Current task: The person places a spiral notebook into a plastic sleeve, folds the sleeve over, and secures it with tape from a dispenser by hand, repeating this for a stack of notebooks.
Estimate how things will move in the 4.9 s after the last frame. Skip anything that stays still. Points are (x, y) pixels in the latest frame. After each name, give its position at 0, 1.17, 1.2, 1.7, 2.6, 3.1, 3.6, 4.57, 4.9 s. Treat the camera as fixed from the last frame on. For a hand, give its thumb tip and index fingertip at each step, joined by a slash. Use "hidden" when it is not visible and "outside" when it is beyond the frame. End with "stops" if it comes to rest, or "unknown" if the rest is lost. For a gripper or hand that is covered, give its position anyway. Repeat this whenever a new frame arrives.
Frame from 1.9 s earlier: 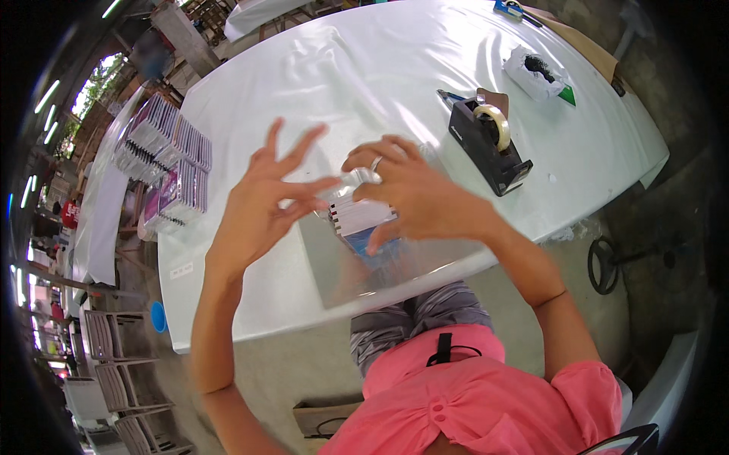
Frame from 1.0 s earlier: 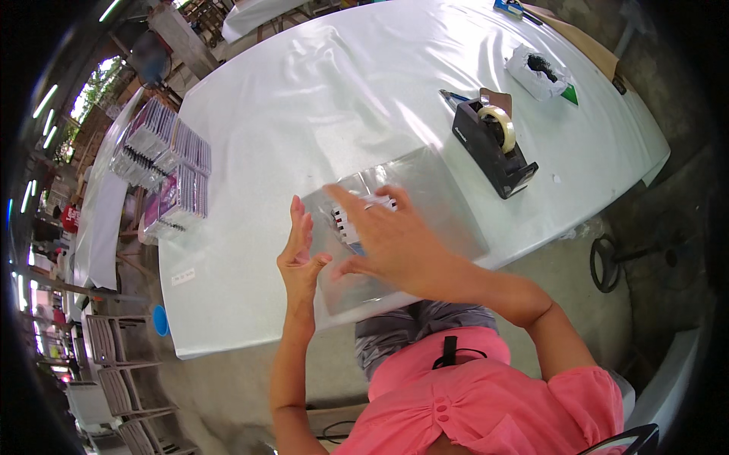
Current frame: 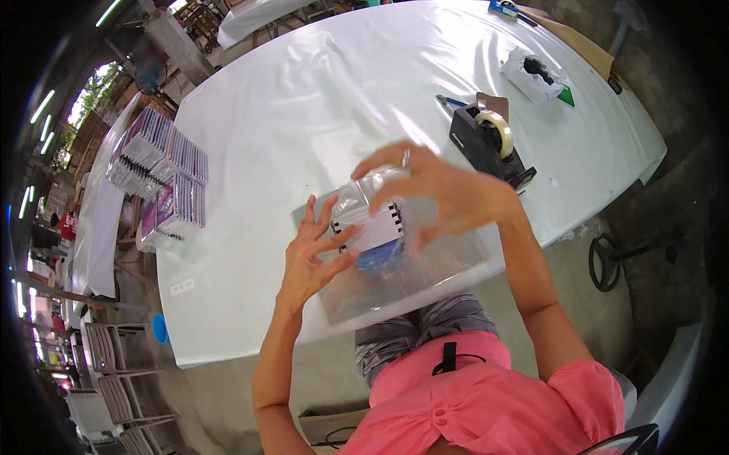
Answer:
left hand: (357, 257)/(359, 228) (355, 246)/(356, 221) (355, 245)/(356, 220) (362, 235)/(359, 189) (360, 219)/(367, 206) (359, 233)/(359, 201) (360, 262)/(366, 208) (353, 258)/(365, 214) (354, 257)/(366, 214)
right hand: (396, 223)/(382, 200) (380, 231)/(378, 221) (379, 231)/(378, 221) (377, 225)/(379, 213) (377, 217)/(363, 203) (383, 220)/(366, 210) (401, 245)/(373, 228) (522, 159)/(520, 169) (540, 184)/(529, 181)

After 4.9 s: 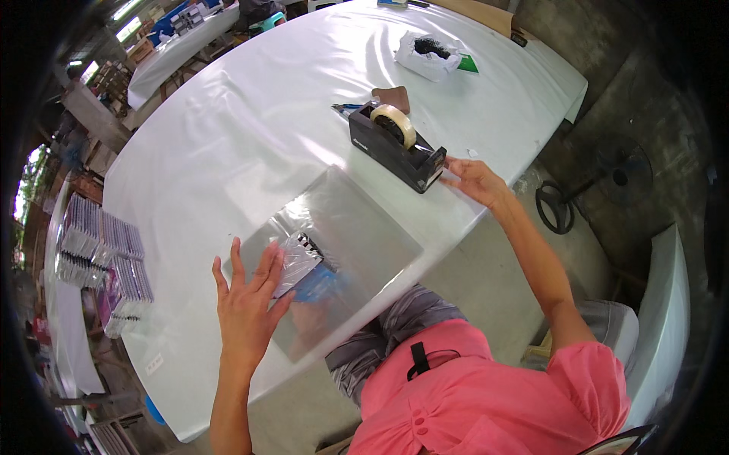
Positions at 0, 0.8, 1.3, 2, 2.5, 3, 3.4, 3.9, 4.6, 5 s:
plastic-wrapped bundle of spiral notebooks: (300, 267) (304, 264) (300, 267) (306, 259) (111, 288) (88, 296) (99, 293) (100, 339) (101, 299) (95, 301)
left hand: (285, 296)/(280, 252) (295, 291)/(285, 251) (300, 273)/(272, 226) (309, 291)/(281, 219) (131, 303)/(105, 259) (92, 310)/(78, 301) (84, 303)/(79, 305) (89, 354)/(90, 348) (88, 317)/(91, 341) (248, 288)/(222, 258)
right hand: (452, 161)/(440, 162) (297, 280)/(310, 291) (309, 281)/(319, 292) (336, 288)/(346, 279) (340, 272)/(347, 265) (345, 271)/(352, 265) (355, 268)/(363, 263) (351, 270)/(356, 265) (349, 274)/(353, 269) (354, 267)/(357, 260)

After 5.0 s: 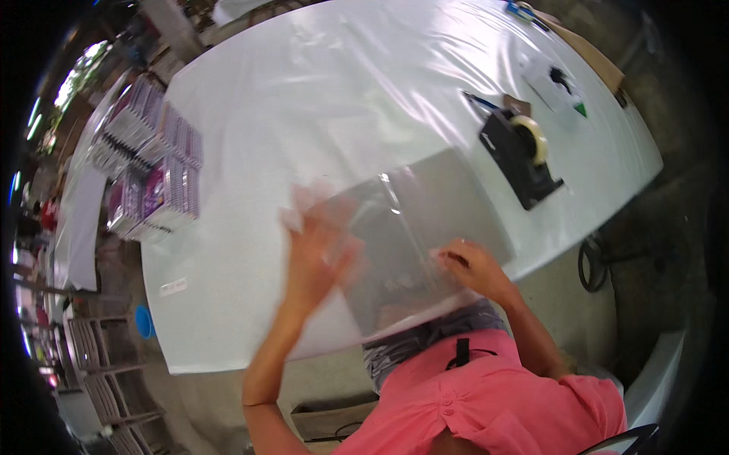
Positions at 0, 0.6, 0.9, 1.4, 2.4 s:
black tape dispenser: (519, 157) (520, 159) (505, 155) (497, 163) (497, 163)
left hand: (337, 243)/(327, 201) (450, 275)/(456, 248) (448, 275)/(451, 250) (449, 290)/(451, 250) (262, 447)/(247, 432)
right hand: (449, 258)/(452, 252) (511, 192)/(547, 175) (488, 191)/(525, 177) (514, 224)/(548, 199) (243, 316)/(233, 303)

